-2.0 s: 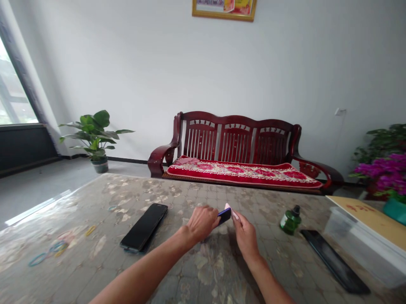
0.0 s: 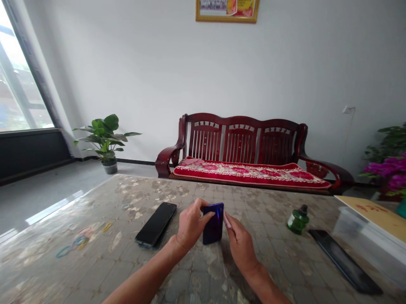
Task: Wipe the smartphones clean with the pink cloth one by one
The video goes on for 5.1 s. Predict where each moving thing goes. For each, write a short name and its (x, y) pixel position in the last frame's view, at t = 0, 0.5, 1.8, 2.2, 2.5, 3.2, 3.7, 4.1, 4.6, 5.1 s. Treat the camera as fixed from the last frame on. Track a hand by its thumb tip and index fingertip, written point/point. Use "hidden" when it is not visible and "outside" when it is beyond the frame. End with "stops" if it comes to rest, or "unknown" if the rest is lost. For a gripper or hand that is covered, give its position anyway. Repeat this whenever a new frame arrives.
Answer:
purple-blue smartphone: (213, 225) (211, 227) (212, 226) (211, 235) (212, 235) (210, 230) (209, 229) (210, 231) (211, 232) (210, 235)
small pink cloth: (227, 220) (225, 227) (226, 225) (221, 231) (223, 230) (233, 228) (232, 228) (221, 227) stops
left hand: (209, 212)/(207, 208) (207, 211)/(212, 204) (199, 220)/(200, 216) (200, 234)/(205, 229) (202, 233)/(203, 232) (198, 226)/(201, 225) (199, 226)/(200, 223) (200, 229)/(203, 227) (202, 232)/(204, 231) (202, 236)/(204, 229)
right hand: (229, 225)/(223, 212) (230, 235)/(220, 219) (225, 223)/(220, 222) (223, 229)/(218, 229) (228, 232)/(220, 224) (234, 226)/(228, 222) (234, 228)/(226, 220) (225, 234)/(215, 223) (224, 234)/(214, 221) (226, 235)/(215, 224)

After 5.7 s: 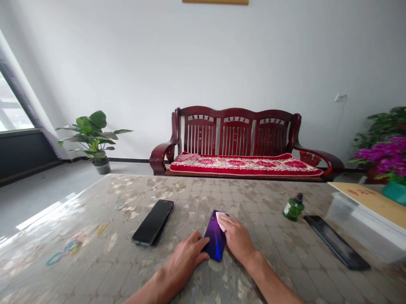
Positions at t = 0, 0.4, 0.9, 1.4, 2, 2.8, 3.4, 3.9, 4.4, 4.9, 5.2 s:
small pink cloth: (221, 220) (215, 223) (218, 224) (215, 223) (215, 228) (217, 218) (209, 222) (207, 223) (215, 219) (215, 221) (212, 236)
left hand: (208, 254)/(213, 243) (214, 263)/(212, 254) (216, 267)/(216, 254) (218, 263)/(217, 257) (216, 264)/(214, 259) (214, 261)/(214, 259) (213, 257)/(210, 263) stops
right hand: (228, 227)/(215, 217) (222, 231)/(209, 221) (224, 232)/(213, 226) (222, 230)/(210, 220) (224, 235)/(209, 226) (223, 225)/(211, 218) (217, 228)/(203, 221) (214, 228)/(199, 221) (221, 223)/(207, 216) (224, 227)/(211, 221) (219, 242)/(206, 235)

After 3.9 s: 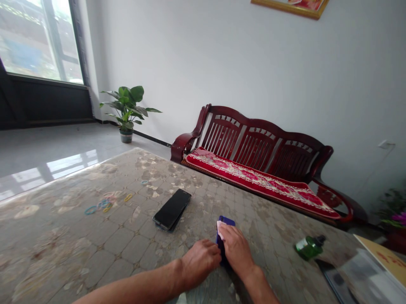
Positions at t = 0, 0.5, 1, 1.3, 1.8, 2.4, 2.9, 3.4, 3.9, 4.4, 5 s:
small pink cloth: (221, 228) (228, 227) (227, 229) (223, 243) (222, 245) (226, 247) (226, 246) (229, 247) (237, 243) (238, 245) (230, 248)
left hand: (221, 263)/(216, 268) (220, 265)/(215, 268) (221, 264)/(215, 267) (221, 263)/(215, 266) (221, 262)/(213, 267) (220, 261)/(215, 265) (216, 237)/(233, 236) (215, 236)/(235, 231) (213, 246)/(216, 229) (210, 252)/(216, 231) (212, 252)/(216, 232)
right hand: (226, 236)/(213, 223) (234, 234)/(221, 221) (235, 239)/(223, 227) (229, 252)/(217, 239) (228, 253)/(217, 240) (231, 260)/(220, 243) (230, 257)/(221, 243) (232, 258)/(223, 245) (241, 256)/(231, 243) (242, 256)/(233, 241) (235, 262)/(224, 245)

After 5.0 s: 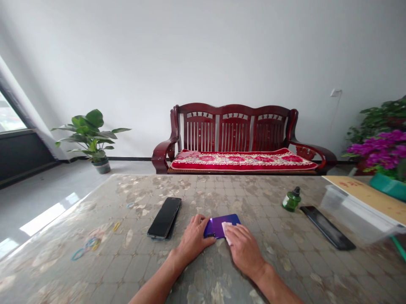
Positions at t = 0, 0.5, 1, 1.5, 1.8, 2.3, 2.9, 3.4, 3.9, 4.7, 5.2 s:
small pink cloth: (226, 230) (226, 222) (221, 218) (224, 224) (232, 223) (232, 224) (227, 220) (222, 218) (219, 210) (221, 215) (224, 212)
left hand: (213, 239)/(212, 222) (213, 238)/(212, 222) (212, 238)/(213, 221) (213, 239)/(212, 222) (213, 240)/(213, 223) (214, 237)/(213, 221) (216, 237)/(211, 224) (221, 249)/(224, 233) (222, 245)/(225, 238) stops
right hand: (233, 239)/(221, 229) (232, 230)/(222, 222) (226, 224)/(217, 215) (230, 232)/(219, 224) (238, 231)/(227, 221) (238, 233)/(226, 222) (235, 229)/(222, 217) (229, 226)/(217, 217) (223, 214)/(214, 210) (225, 221)/(216, 213) (225, 221)/(219, 212)

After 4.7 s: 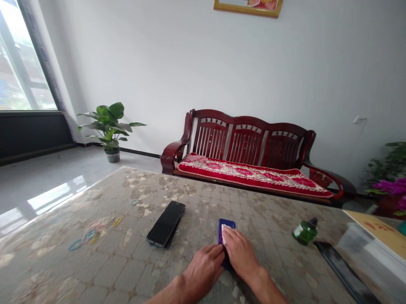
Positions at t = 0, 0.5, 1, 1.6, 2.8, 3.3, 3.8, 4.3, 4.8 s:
small pink cloth: (225, 231) (228, 229) (229, 232) (228, 232) (221, 221) (223, 226) (228, 228) (231, 228) (228, 235)
right hand: (228, 240)/(220, 228) (229, 239)/(223, 227) (230, 243)/(223, 229) (229, 240)/(223, 229) (222, 228)/(216, 220) (225, 234)/(218, 226) (230, 236)/(223, 228) (233, 235)/(227, 227) (231, 245)/(223, 234)

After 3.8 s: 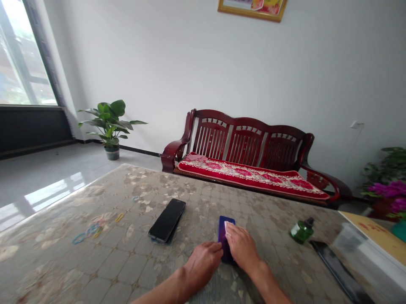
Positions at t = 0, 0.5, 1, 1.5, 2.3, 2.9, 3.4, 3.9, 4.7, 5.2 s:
small pink cloth: (228, 226) (231, 227) (228, 233) (223, 234) (221, 224) (224, 221) (226, 225) (229, 225) (228, 232) (228, 233)
right hand: (229, 234)/(223, 226) (232, 233)/(226, 225) (230, 242)/(223, 232) (226, 242)/(219, 232) (223, 232)/(217, 223) (224, 230)/(219, 221) (227, 233)/(221, 224) (229, 233)/(225, 224) (230, 240)/(223, 230) (230, 241)/(223, 231)

